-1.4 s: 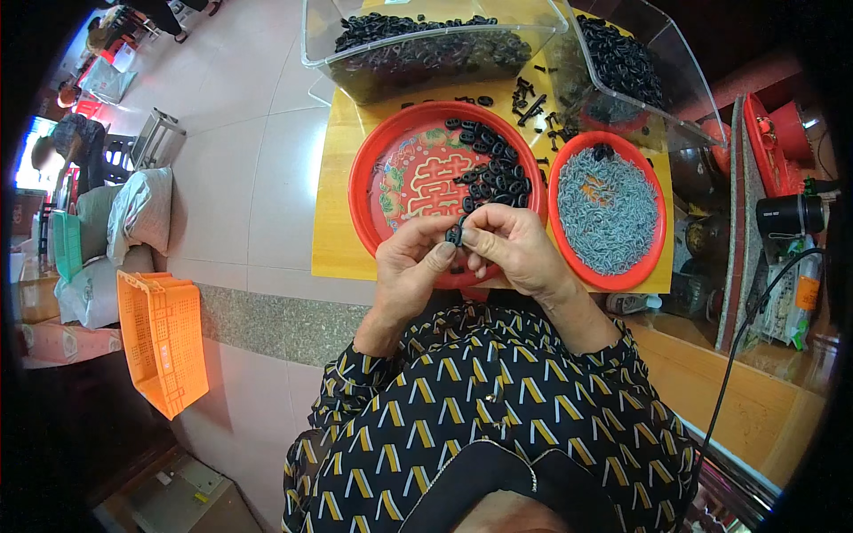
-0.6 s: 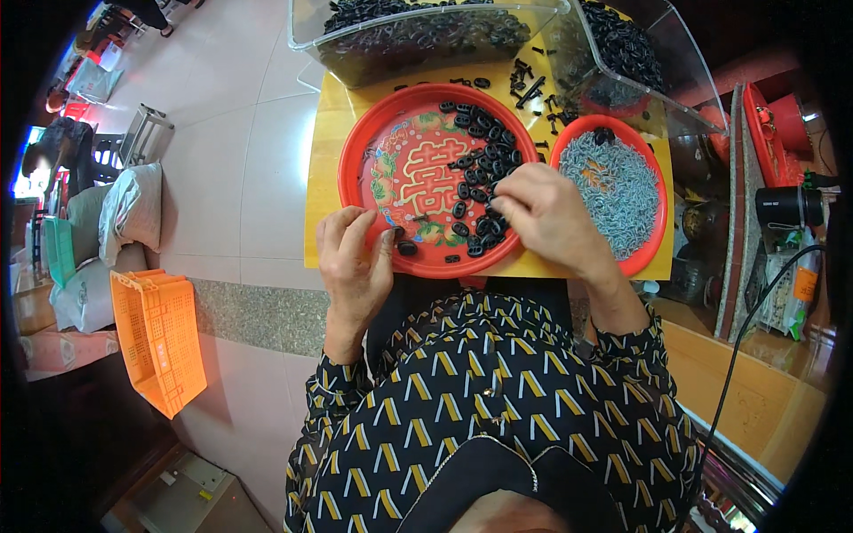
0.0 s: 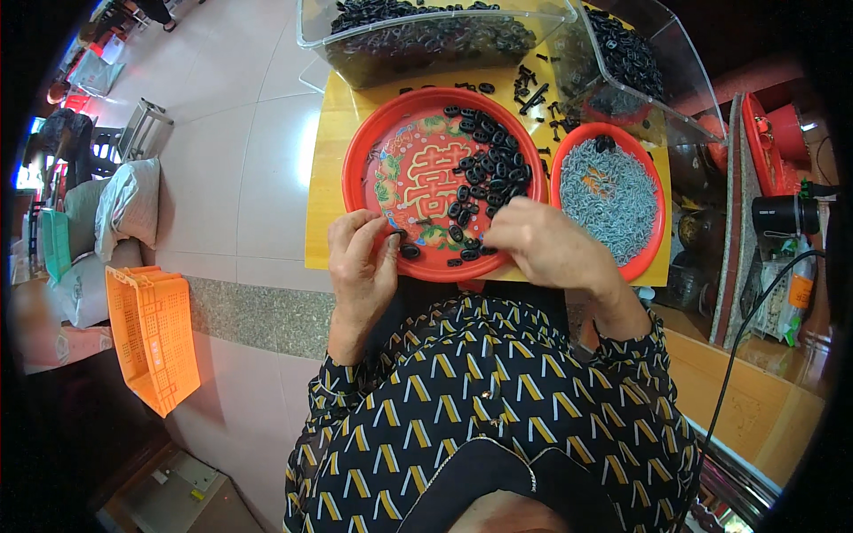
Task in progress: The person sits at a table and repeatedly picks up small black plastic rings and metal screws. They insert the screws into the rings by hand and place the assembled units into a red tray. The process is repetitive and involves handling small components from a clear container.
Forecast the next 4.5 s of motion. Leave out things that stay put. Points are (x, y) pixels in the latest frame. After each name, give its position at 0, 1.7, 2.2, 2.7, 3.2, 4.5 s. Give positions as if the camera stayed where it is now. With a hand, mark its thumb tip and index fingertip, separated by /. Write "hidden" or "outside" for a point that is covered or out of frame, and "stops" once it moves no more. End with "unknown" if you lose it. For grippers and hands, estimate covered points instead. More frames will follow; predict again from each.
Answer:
left hand: (391, 239)/(385, 221) (531, 202)/(550, 178) (572, 191)/(573, 178) (578, 190)/(584, 184) (527, 138)/(527, 130) (429, 224)/(426, 213)
right hand: (511, 250)/(504, 247) (469, 241)/(458, 216) (465, 252)/(452, 222) (463, 266)/(449, 237) (480, 240)/(480, 234) (495, 238)/(500, 229)

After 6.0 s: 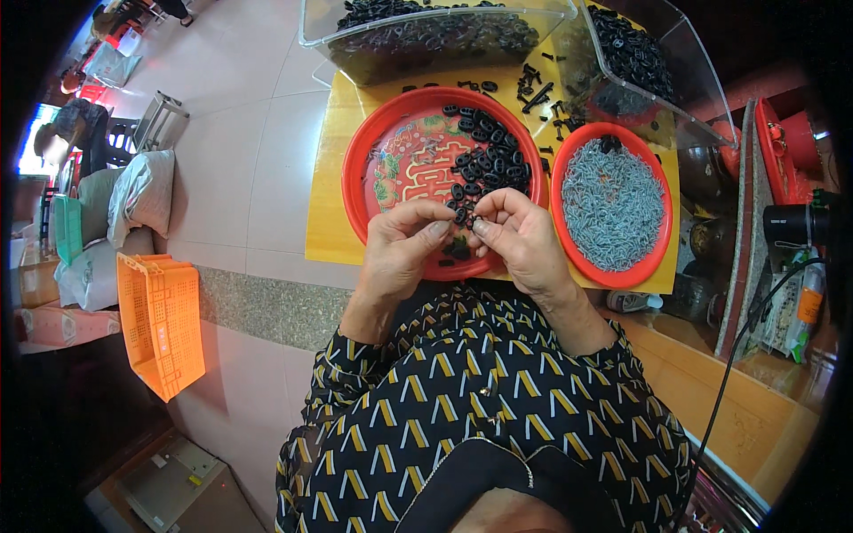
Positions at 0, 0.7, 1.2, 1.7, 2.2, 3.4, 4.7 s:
small black plastic insert: (476, 219) (466, 226) (466, 230) (471, 223) (457, 229) (465, 233) (491, 212)
left hand: (448, 224)/(450, 210) (439, 229)/(441, 220) (434, 230)/(435, 219) (428, 226)/(431, 208) (437, 228)/(436, 205) (455, 238)/(456, 223) (442, 213)/(442, 196)
right hand: (479, 224)/(474, 212) (470, 224)/(466, 221) (471, 232)/(469, 226) (477, 228)/(477, 217) (463, 235)/(460, 224) (465, 240)/(465, 236) (493, 220)/(492, 213)

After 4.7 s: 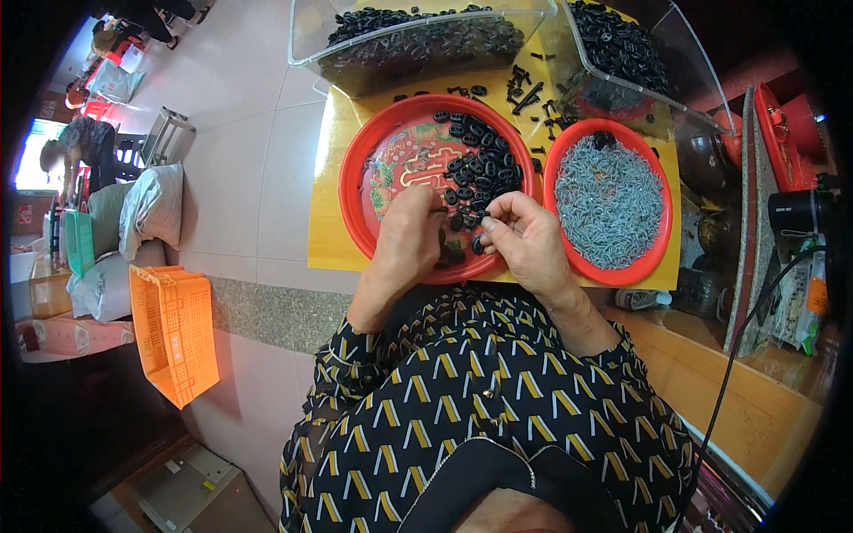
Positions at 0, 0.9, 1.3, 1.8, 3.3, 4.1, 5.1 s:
small black plastic insert: (484, 215) (458, 239) (461, 241) hidden hidden hidden hidden
left hand: (437, 217)/(437, 201) (436, 253)/(439, 222) (446, 256)/(447, 228) (448, 259)/(452, 235) (443, 250)/(447, 219) (441, 249)/(446, 220) (450, 251)/(453, 224)
right hand: (486, 223)/(485, 216) (463, 243)/(465, 237) (464, 245)/(466, 239) (461, 254)/(460, 245) (458, 242)/(455, 237) (463, 240)/(456, 227) (471, 247)/(468, 232)

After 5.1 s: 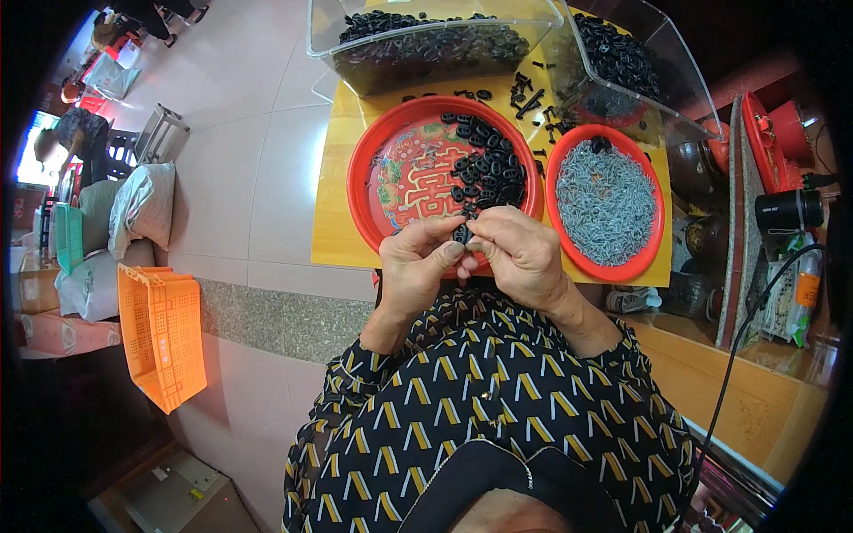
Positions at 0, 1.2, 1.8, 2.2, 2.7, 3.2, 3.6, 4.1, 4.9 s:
black plastic oval ring: (461, 235) (449, 222) (440, 217) (444, 223) (456, 238) (457, 239) (460, 247) (462, 244) (457, 236)
left hand: (458, 245)/(462, 219) (449, 236)/(445, 209) (445, 228)/(436, 210) (448, 234)/(441, 215) (452, 250)/(453, 224) (452, 250)/(457, 225) (459, 258)/(467, 227) (455, 248)/(469, 229) (454, 246)/(455, 215)
right hand: (479, 241)/(478, 225) (473, 227)/(465, 223) (472, 222)/(462, 222) (469, 219)/(459, 222) (471, 240)/(459, 221) (473, 241)/(469, 228) (474, 245)/(472, 237) (477, 246)/(470, 233) (479, 230)/(471, 229)

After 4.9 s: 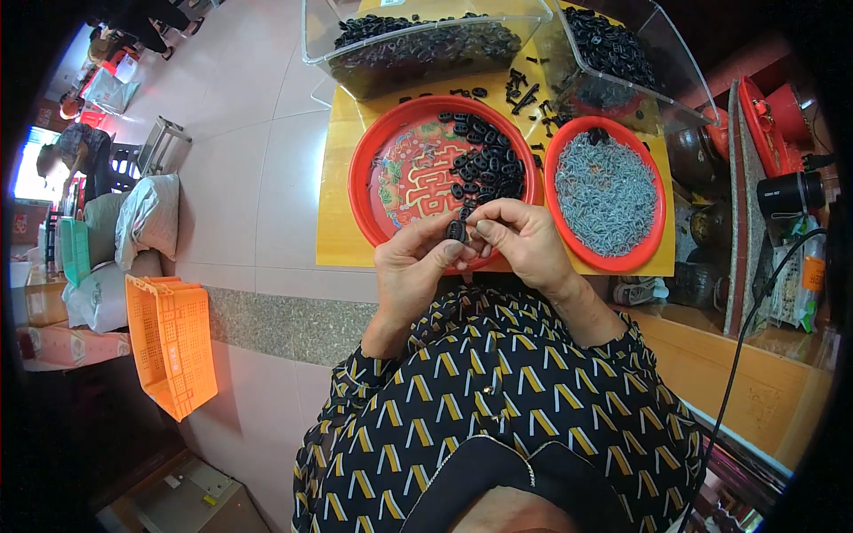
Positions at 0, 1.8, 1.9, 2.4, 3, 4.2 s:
left hand: (454, 243)/(454, 212) (374, 231)/(369, 217) (373, 228)/(369, 217) (377, 234)/(373, 217) (380, 237)/(376, 218) (396, 181)/(397, 170)
right hand: (479, 225)/(471, 224) (436, 228)/(436, 221) (453, 203)/(456, 195) (531, 134)/(532, 128) (489, 200)/(487, 198) (481, 230)/(472, 215)

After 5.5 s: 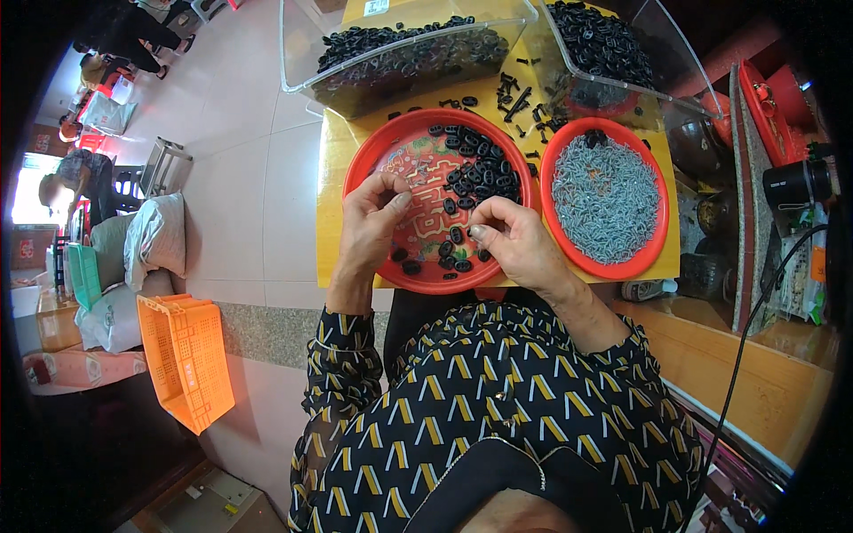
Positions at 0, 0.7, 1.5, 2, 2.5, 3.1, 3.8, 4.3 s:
small black plastic insert: hidden hidden hidden (455, 231) (459, 235) (457, 235) (467, 233) (475, 236)
left hand: (409, 193)/(407, 192) (426, 224)/(423, 222) (408, 225)/(409, 230) (438, 228)/(435, 214) (443, 233)/(441, 218) (447, 238)/(445, 225) (443, 228)/(451, 227) (464, 237)/(467, 247)
right hand: (475, 226)/(472, 224) (439, 226)/(435, 230) (442, 190)/(442, 187) (464, 225)/(459, 214) (469, 240)/(465, 233) (462, 244)/(462, 240) (476, 238)/(471, 233) (478, 243)/(475, 240)

